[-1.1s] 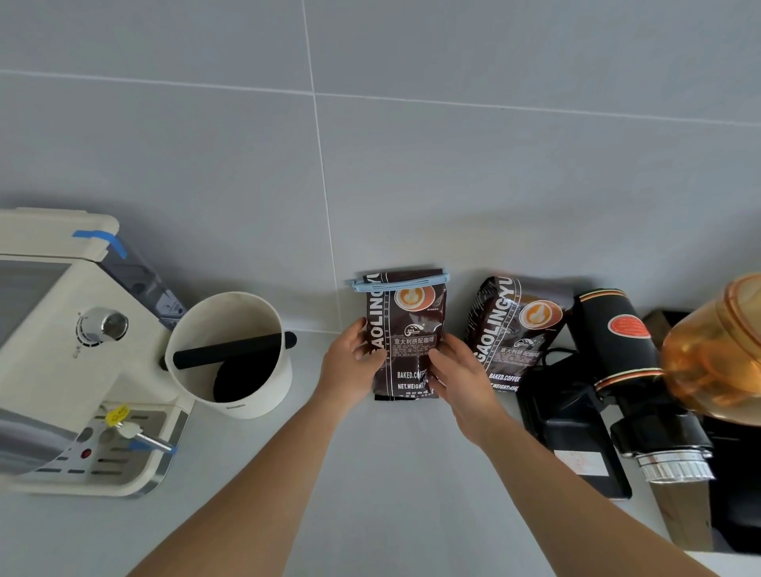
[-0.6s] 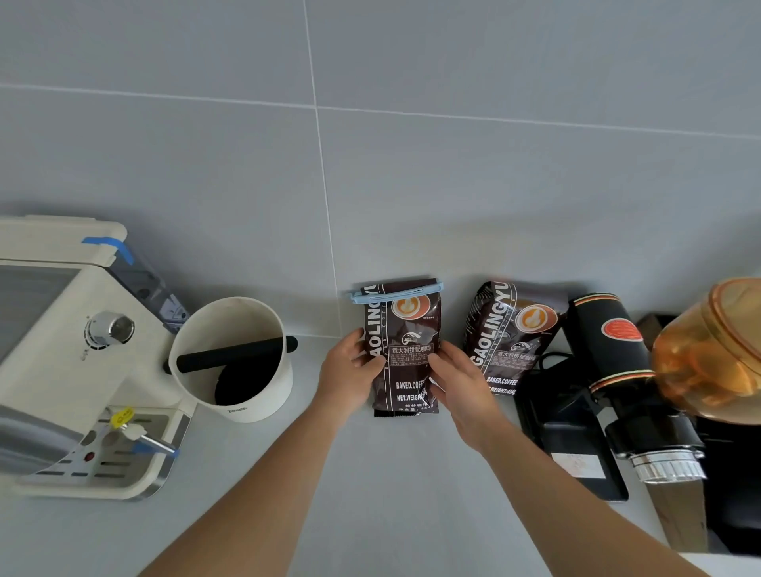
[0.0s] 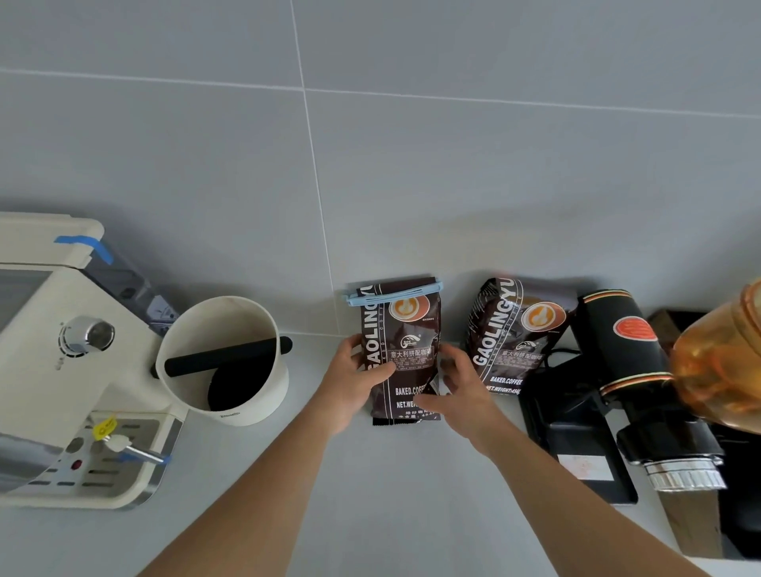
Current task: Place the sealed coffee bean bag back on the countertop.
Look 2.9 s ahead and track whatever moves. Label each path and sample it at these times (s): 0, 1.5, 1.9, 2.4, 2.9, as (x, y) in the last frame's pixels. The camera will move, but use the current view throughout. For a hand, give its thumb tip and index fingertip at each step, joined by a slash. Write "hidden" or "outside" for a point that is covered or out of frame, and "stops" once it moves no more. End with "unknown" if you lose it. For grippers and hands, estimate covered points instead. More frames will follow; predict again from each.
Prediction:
brown coffee bean bag with blue clip: (401, 350) (402, 346) (411, 337) stops
left hand: (395, 366)/(375, 338) (399, 398)/(389, 346) (402, 370)/(386, 322) (403, 365)/(381, 323) (402, 366)/(376, 318)
right hand: (413, 403)/(430, 351) (407, 412)/(411, 364) (416, 384)/(426, 348) (425, 371)/(442, 333) (422, 369)/(435, 343)

